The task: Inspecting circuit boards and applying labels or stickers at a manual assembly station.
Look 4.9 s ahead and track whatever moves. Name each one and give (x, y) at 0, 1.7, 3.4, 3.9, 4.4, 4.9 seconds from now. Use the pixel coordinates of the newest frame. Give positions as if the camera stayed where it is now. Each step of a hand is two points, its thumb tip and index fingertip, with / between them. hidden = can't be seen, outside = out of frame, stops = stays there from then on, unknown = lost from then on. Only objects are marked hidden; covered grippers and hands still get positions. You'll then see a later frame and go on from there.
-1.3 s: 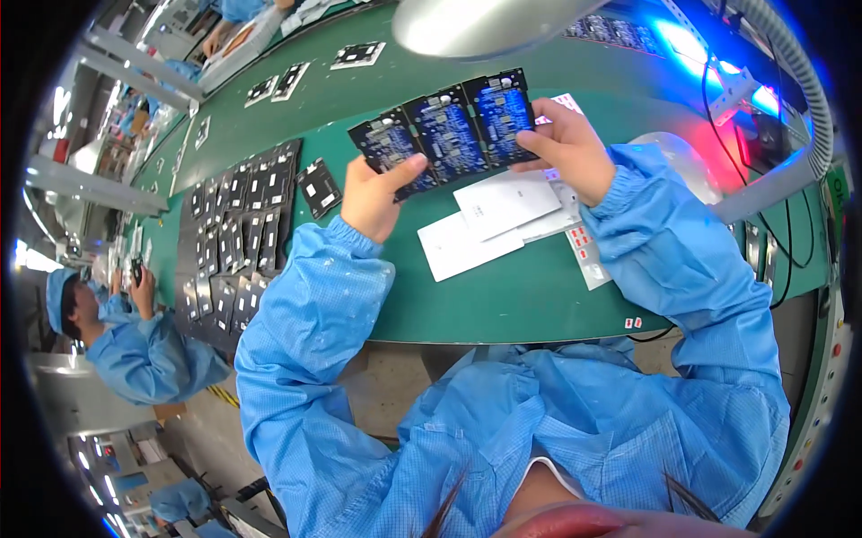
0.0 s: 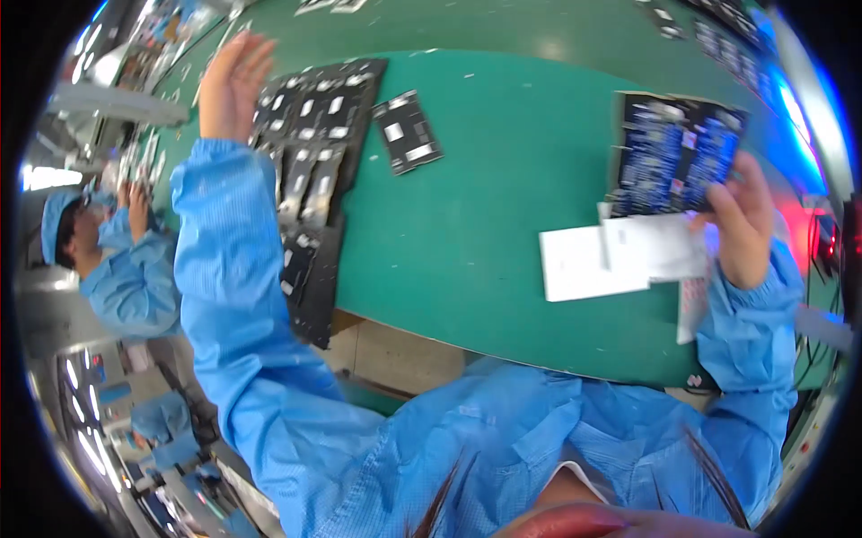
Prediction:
black circuit board: (651, 155) (576, 50) (532, 86) (568, 48) (533, 39) outside
black circuit board: (710, 157) outside outside hidden hidden hidden
left hand: (241, 47)/(254, 36) (610, 74)/(611, 59) (561, 95)/(566, 87) (595, 60)/(611, 52) (546, 45)/(564, 26) (562, 29)/(596, 27)
right hand: (714, 189)/(713, 150) outside (542, 8)/(540, 14) outside (596, 68)/(575, 44) outside

